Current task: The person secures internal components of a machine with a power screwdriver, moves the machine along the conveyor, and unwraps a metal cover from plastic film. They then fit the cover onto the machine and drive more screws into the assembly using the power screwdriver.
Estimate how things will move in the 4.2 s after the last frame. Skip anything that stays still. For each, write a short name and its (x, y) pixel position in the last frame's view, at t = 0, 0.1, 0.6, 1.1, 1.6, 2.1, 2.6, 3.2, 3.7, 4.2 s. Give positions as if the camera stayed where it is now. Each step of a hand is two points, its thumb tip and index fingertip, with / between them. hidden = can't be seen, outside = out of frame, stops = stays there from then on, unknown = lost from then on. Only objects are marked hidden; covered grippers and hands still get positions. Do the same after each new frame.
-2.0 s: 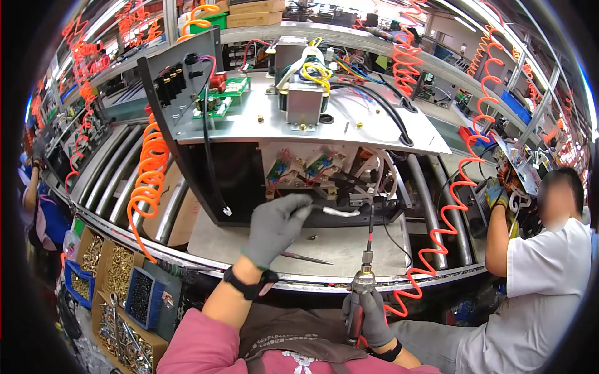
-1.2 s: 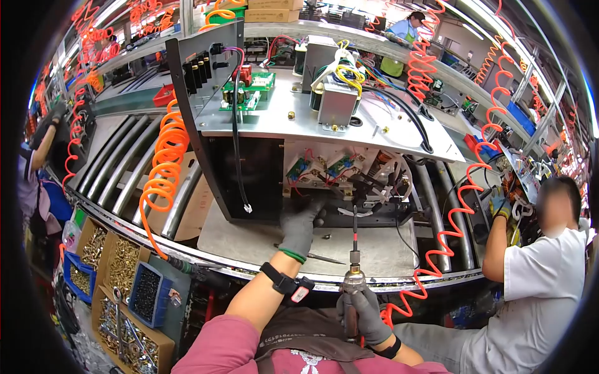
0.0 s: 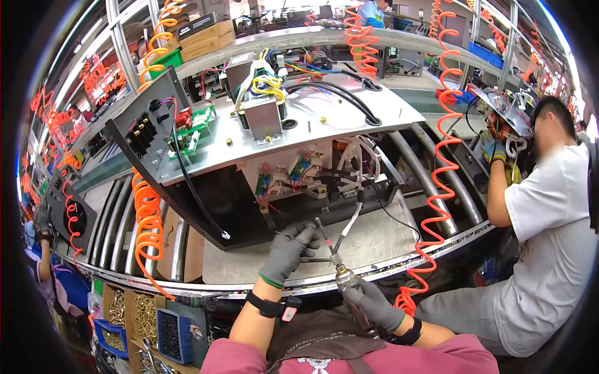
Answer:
silver pneumatic screwdriver: (354, 294) (350, 296) (345, 304) (346, 294) (335, 288) (327, 284) (326, 282) (321, 279) (322, 276) (317, 272)
white-sleeved cable: (352, 221) (352, 221) (352, 221) (352, 221) (352, 221) (352, 221) (352, 221) (329, 212) (327, 205) (323, 203)
left hand: (312, 227)/(316, 232) (306, 221)/(311, 226) (286, 233)/(291, 236) (273, 210)/(278, 215) (280, 207)/(287, 210) (271, 209)/(277, 208) (325, 259)/(330, 244) (299, 214)/(299, 217) (295, 194)/(298, 200) (290, 192)/(294, 194)
right hand: (344, 290)/(341, 288) (338, 296)/(335, 293) (332, 309)/(326, 298) (334, 287)/(333, 293) (324, 272)/(323, 287) (320, 266)/(314, 283) (316, 264)/(308, 278) (316, 262)/(308, 276) (318, 256)/(308, 275) (311, 244)/(298, 269)

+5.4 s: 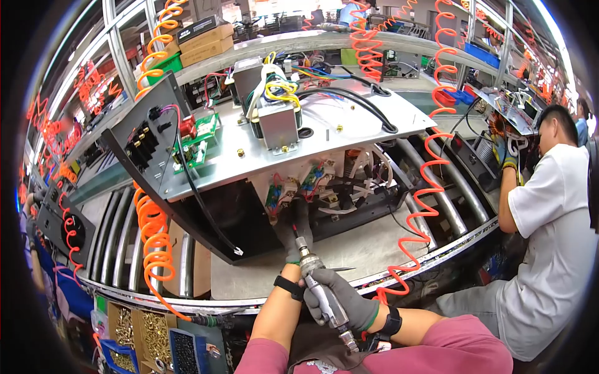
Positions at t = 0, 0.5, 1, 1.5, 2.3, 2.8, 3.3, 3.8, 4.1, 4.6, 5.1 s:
silver pneumatic screwdriver: (322, 292) (318, 291) (317, 290) (319, 291) (378, 316) (385, 311) stops
white-sleeved cable: (337, 211) (337, 210) (337, 211) (336, 210) (340, 206) (340, 205) (336, 197) (340, 199) (344, 197) (342, 199) (341, 202)
left hand: (302, 203)/(301, 203) (302, 199)/(305, 206) (300, 201)/(300, 203) (305, 206)/(301, 204) (329, 203)/(333, 204) (339, 209)/(329, 203) (339, 197)/(336, 198) (334, 202)/(332, 202) (336, 201)/(331, 197) (334, 200)/(324, 197) (336, 205)/(328, 199)
right hand: (316, 270)/(302, 286) (312, 270)/(300, 285) (313, 267)/(307, 289) (320, 267)/(310, 292) (381, 318)/(374, 300) (380, 172)/(370, 169) (372, 175)/(367, 169) (375, 176)/(369, 166) (367, 167)/(364, 158) (377, 165)/(368, 162) (375, 178)/(365, 164)

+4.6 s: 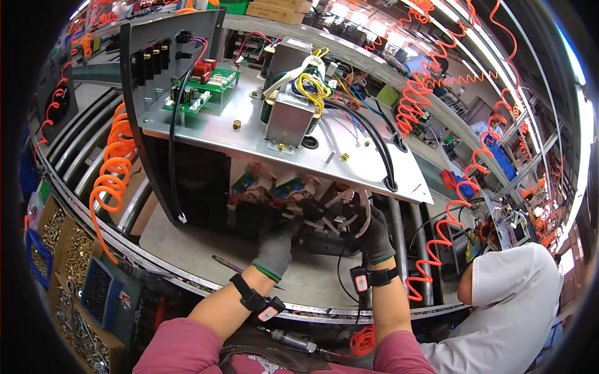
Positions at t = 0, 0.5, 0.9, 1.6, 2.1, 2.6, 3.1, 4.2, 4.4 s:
left hand: (301, 220)/(293, 211) (301, 225)/(296, 216) (293, 226)/(288, 215) (288, 224)/(293, 220) (296, 222)/(297, 216) (296, 226)/(297, 216) (291, 232)/(295, 230) (290, 229)/(290, 223) (284, 228)/(289, 224)
right hand: (359, 209)/(352, 201) (351, 220)/(348, 201) (347, 225)/(356, 199) (361, 211)/(359, 207) (356, 203)/(351, 202) (342, 216)/(358, 195) (350, 212)/(367, 196) (355, 234)/(359, 215) (360, 233)/(360, 218)

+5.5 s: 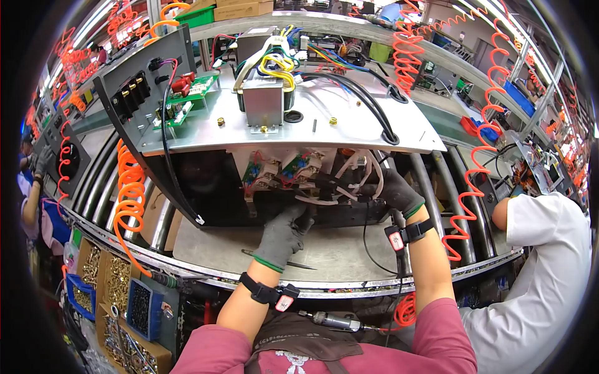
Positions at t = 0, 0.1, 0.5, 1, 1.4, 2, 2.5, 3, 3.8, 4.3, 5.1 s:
thin black cable with white connector: (366, 248) (366, 248) (366, 248) (366, 248) (366, 248) (398, 242) (422, 216) (467, 229) (390, 215) (391, 176) (382, 182)
left hand: (296, 206)/(299, 202) (303, 207)/(307, 203) (312, 202)/(313, 198) (308, 197)/(307, 193) (305, 196)/(306, 192) (297, 236)/(297, 224) (310, 280)/(300, 249) (309, 277)/(301, 247) (386, 129)/(402, 115) (386, 121)/(392, 110) (367, 149)/(397, 135)
right hand: (361, 187)/(358, 174) (360, 189)/(356, 175) (360, 194)/(356, 175) (358, 180)/(354, 170) (381, 182)/(379, 175) (409, 267)/(403, 254) (447, 224)/(449, 208) (517, 271)/(518, 248) (412, 169)/(409, 154) (406, 166)/(406, 152) (397, 157)/(386, 144)

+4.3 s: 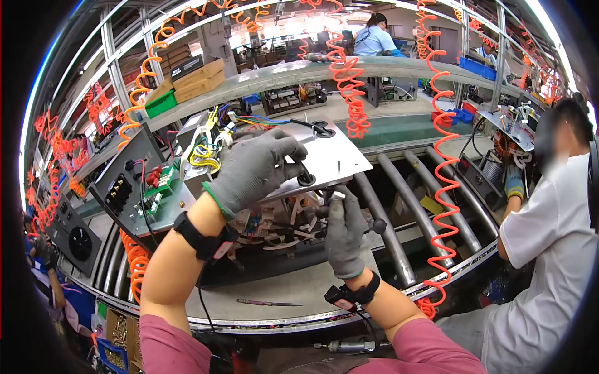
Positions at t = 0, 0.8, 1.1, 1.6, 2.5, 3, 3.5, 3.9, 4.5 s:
thin black cable with white connector: (327, 210) (316, 220) (318, 224) (318, 225) (315, 232) stops
left hand: (296, 168)/(297, 157) (288, 198)/(307, 177) (287, 198)/(305, 176) (292, 200)/(308, 181) (291, 196)/(304, 185) (295, 198)/(305, 186) (287, 197)/(303, 188) (289, 198)/(305, 189) (293, 191)/(303, 180)
right hand: (336, 198)/(335, 184) (322, 194)/(311, 185) (325, 191)/(308, 187) (311, 211)/(301, 188) (311, 190)/(306, 188) (321, 182)/(306, 192) (319, 179)/(308, 191) (320, 178)/(314, 192) (318, 178)/(312, 185)

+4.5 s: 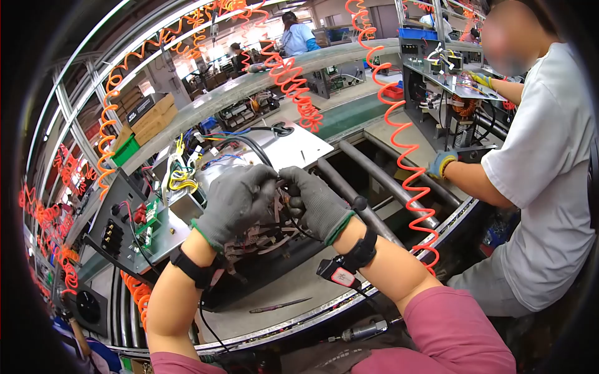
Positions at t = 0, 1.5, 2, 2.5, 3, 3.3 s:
thin pointed metal file: (280, 306) (280, 306) (265, 308) hidden hidden hidden
left hand: (266, 188)/(272, 175) (138, 106)/(143, 103) (91, 348)/(65, 281) (273, 340)/(248, 322) outside outside
right hand: (284, 171)/(281, 179) (329, 190)/(337, 173) (278, 308)/(269, 303) (277, 336)/(261, 332) (338, 192)/(336, 185) (326, 195)/(329, 190)

